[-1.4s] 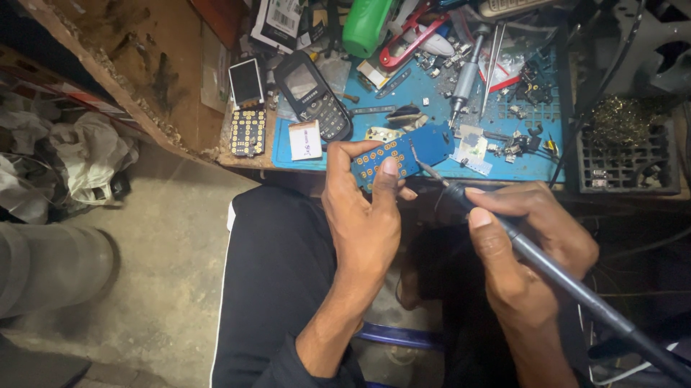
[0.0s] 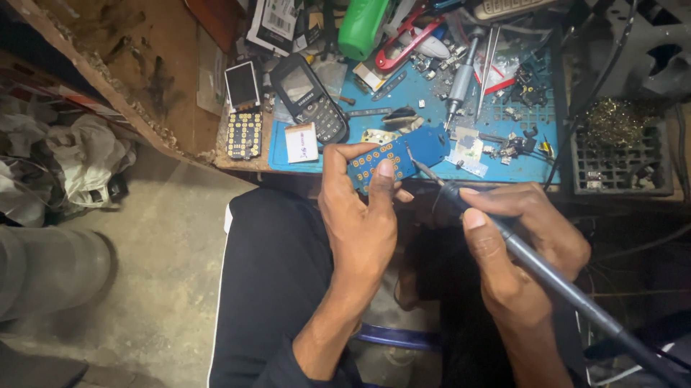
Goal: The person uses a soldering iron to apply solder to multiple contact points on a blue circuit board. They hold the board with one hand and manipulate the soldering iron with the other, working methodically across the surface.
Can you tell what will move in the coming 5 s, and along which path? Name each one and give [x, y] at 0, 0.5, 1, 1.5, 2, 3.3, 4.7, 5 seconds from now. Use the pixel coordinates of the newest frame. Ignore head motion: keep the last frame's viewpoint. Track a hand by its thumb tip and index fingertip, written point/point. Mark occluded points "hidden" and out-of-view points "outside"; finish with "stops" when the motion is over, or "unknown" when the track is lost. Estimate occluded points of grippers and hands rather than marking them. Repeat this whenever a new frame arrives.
right hand: [472, 211]/[472, 202] [471, 213]/[471, 203] [471, 213]/[472, 201] [466, 209]/[468, 192] [465, 209]/[467, 190] [462, 206]/[467, 184] stops

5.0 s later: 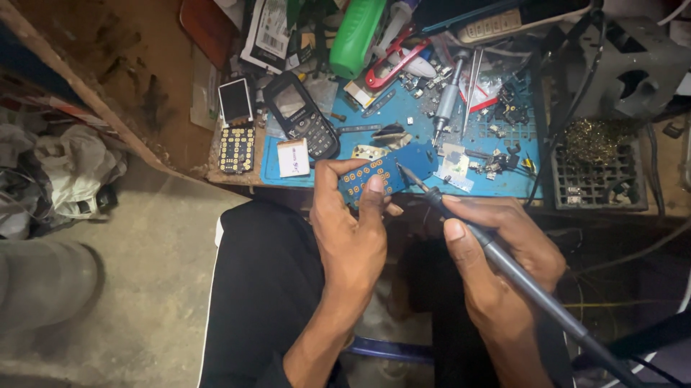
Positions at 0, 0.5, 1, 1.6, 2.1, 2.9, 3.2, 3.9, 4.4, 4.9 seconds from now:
right hand: [451, 225]/[453, 202] [452, 224]/[454, 203] [451, 224]/[453, 205] [454, 227]/[456, 208] [458, 229]/[459, 211] [458, 229]/[457, 215] stops

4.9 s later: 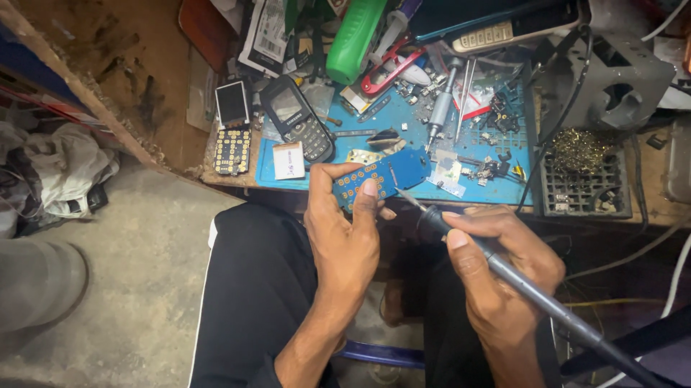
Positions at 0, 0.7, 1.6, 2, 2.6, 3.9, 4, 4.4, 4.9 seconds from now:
grey soldering iron: [511, 276] [511, 273] [515, 268] [516, 270] [526, 270] [527, 277] stops

